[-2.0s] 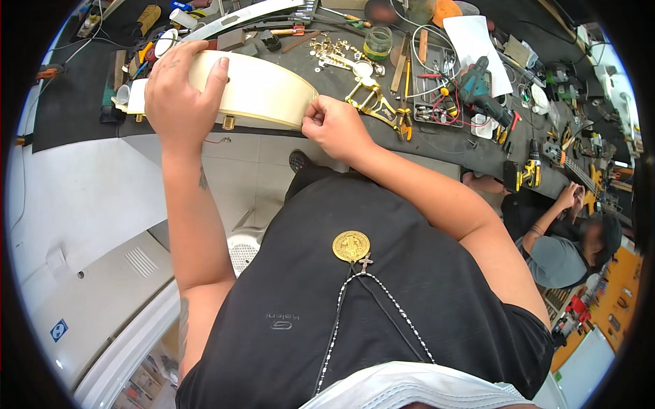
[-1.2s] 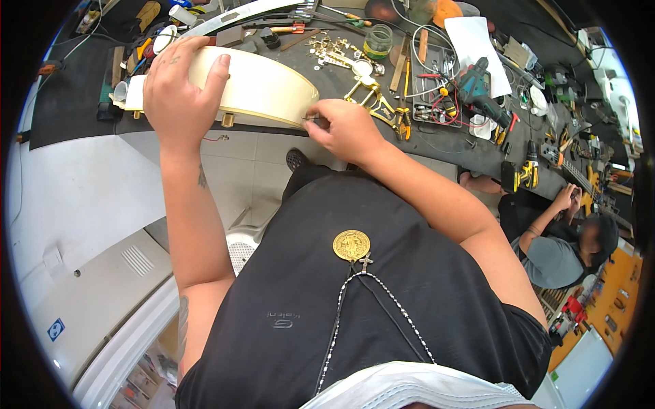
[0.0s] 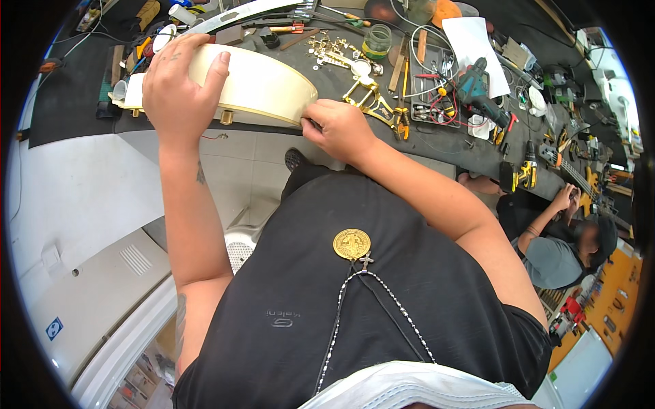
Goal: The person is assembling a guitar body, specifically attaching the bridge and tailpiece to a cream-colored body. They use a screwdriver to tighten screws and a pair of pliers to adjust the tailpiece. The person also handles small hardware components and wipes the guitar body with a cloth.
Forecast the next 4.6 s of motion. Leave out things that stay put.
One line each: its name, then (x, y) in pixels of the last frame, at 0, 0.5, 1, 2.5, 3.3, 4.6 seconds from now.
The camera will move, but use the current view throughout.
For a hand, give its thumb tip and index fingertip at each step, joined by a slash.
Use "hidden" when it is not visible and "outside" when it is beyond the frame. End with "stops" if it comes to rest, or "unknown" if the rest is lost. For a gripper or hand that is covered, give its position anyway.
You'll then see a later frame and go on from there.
cream-colored guitar body: (238, 85) (237, 84) (237, 83) (235, 83) (214, 88) (196, 89)
left hand: (225, 52)/(208, 38) (226, 52)/(209, 38) (227, 52)/(209, 38) (225, 50)/(209, 35) (231, 47)/(214, 32) (241, 44)/(222, 27)
right hand: (309, 122)/(312, 119) (309, 121)/(313, 117) (314, 123)/(317, 118) (309, 123)/(312, 115) (319, 122)/(324, 113) (322, 114)/(324, 110)

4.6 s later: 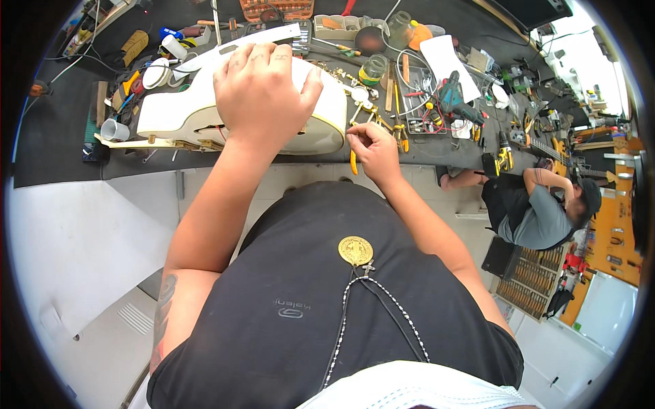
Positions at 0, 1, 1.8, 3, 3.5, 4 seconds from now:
cream-colored guitar body: (256, 110) hidden (266, 101) (268, 101) (268, 100) hidden

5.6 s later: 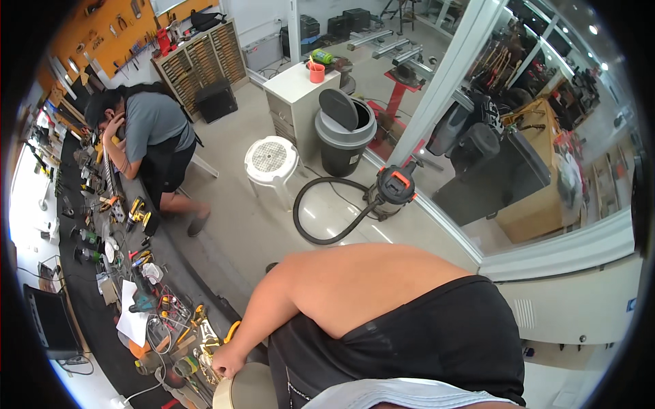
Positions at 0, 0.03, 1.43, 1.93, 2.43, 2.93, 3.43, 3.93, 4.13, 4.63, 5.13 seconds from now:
cream-colored guitar body: (246, 391) (245, 391) (251, 388) (245, 389) (249, 391) (251, 395) outside outside stops

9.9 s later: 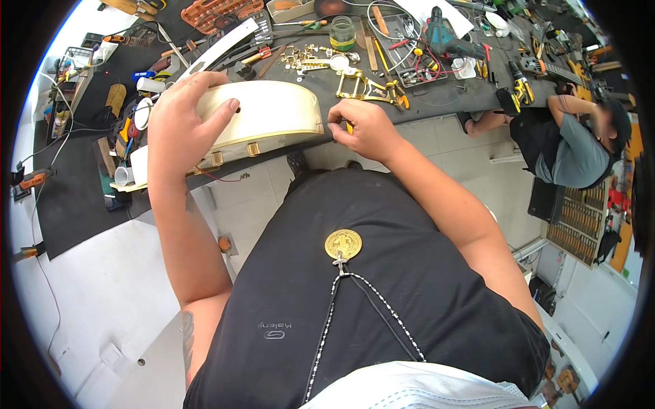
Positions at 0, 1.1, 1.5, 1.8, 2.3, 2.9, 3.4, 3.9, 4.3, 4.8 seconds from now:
right hand: (333, 126)/(336, 121) (328, 125)/(328, 120) (337, 126)/(338, 122) (323, 124)/(323, 119) (333, 126)/(335, 121) (327, 125)/(327, 121) (325, 130)/(324, 125) (324, 126)/(324, 123) (321, 120)/(321, 126) (317, 121)/(321, 124)

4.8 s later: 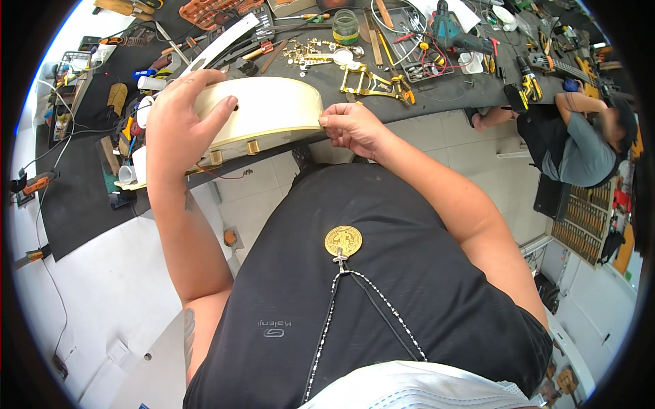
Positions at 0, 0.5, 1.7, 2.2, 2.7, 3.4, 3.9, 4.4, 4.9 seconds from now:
right hand: (320, 119)/(324, 122) (332, 136)/(324, 121) (337, 143)/(324, 117) (335, 139)/(322, 122) (338, 135)/(325, 119) (336, 137)/(320, 121) (326, 118)/(326, 122) (315, 117)/(323, 123) (316, 119)/(321, 122)

